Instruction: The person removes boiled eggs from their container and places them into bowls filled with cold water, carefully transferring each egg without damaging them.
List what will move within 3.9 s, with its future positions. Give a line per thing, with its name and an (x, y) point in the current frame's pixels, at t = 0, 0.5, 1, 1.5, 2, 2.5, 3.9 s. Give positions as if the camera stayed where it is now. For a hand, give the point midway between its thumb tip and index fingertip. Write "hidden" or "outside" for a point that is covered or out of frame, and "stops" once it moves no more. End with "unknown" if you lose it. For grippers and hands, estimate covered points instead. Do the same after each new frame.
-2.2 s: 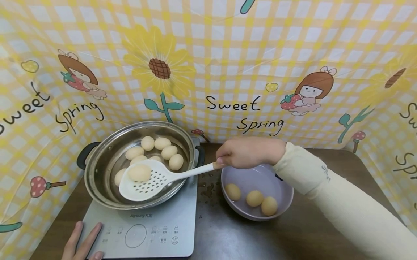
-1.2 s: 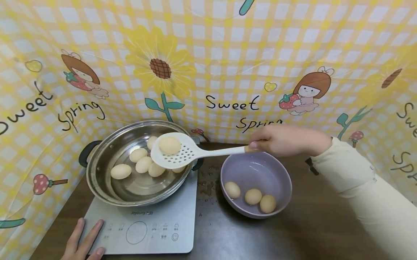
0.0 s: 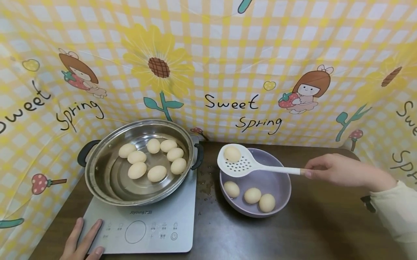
white slotted spoon: (257, 166) (258, 167) (262, 165) (272, 134) (249, 149) (191, 154) (171, 171)
light brown egg: (232, 154) (238, 171) (241, 172) (246, 173) stops
light brown egg: (178, 166) (178, 166) (178, 166) (178, 166) (178, 166) (178, 166) (143, 190)
right hand: (296, 173) (299, 178) (302, 177) (308, 160) (287, 168) (241, 160) (213, 161)

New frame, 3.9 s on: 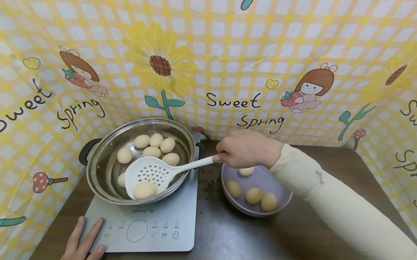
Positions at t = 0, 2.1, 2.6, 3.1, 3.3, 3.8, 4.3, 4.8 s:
white slotted spoon: (173, 170) (208, 156) (222, 157) (245, 161) (259, 165) (279, 173) (279, 173) (280, 158)
light brown egg: (145, 190) (195, 141) (210, 143) (232, 147) (245, 151) (266, 157) (261, 186) (278, 181)
right hand: (214, 160) (256, 155) (271, 159) (294, 167) (308, 172) (327, 186) (324, 188) (326, 179)

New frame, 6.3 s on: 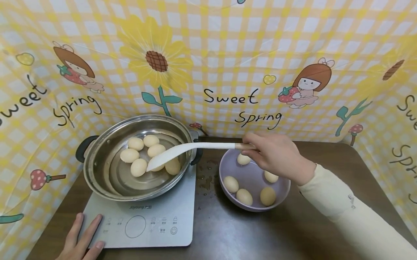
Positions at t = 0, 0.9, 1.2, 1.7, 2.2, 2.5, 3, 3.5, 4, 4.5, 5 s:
white slotted spoon: (190, 147) (185, 157) (182, 161) (178, 162) (175, 166) (173, 167) (175, 166) (192, 157) (218, 150) (244, 150) (262, 160)
light brown egg: (173, 166) (163, 182) (154, 184) (149, 184) (143, 165) (155, 158) (155, 158) (171, 148) (198, 139) (225, 137) (242, 146)
right hand: (237, 150) (232, 156) (229, 156) (225, 156) (218, 159) (216, 159) (221, 156) (241, 149) (269, 149) (299, 154) (313, 167)

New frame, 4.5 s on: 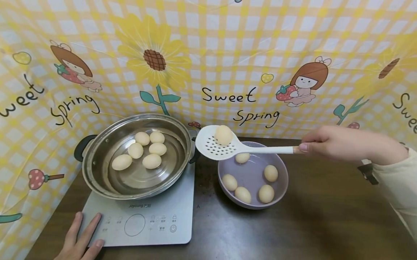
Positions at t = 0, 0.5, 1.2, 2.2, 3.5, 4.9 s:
white slotted spoon: (242, 148) (260, 159) (270, 170) (278, 167) (273, 147) (178, 151)
light brown egg: (223, 135) (242, 144) (252, 158) (248, 180) (253, 171) (253, 171)
right hand: (296, 152) (310, 164) (317, 176) (323, 179) (316, 166) (218, 158)

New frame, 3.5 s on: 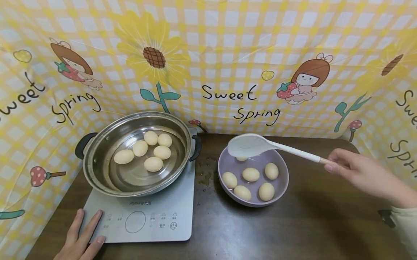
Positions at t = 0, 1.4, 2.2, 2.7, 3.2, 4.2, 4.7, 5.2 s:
white slotted spoon: (274, 145) (178, 149) (175, 162) (173, 163) (171, 161) (174, 160) (185, 155) (197, 151)
light brown egg: (154, 164) (154, 164) (152, 182) (147, 181) (140, 175) (147, 153) (153, 149) (169, 145)
right hand: (316, 164) (218, 156) (220, 159) (217, 154) (213, 153) (217, 151) (229, 148) (244, 147)

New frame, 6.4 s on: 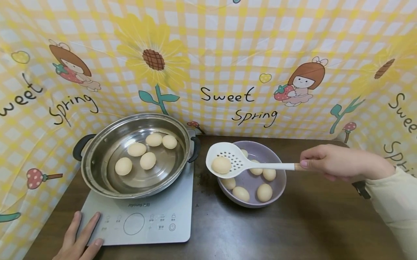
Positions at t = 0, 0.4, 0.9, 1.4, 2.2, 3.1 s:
white slotted spoon: (249, 164) (260, 167) (264, 160) (265, 152) (273, 137) (250, 138)
light brown egg: (222, 165) (233, 168) (238, 168) (243, 179) stops
right hand: (295, 167) (300, 173) (303, 171) (304, 165) (312, 159) (290, 162)

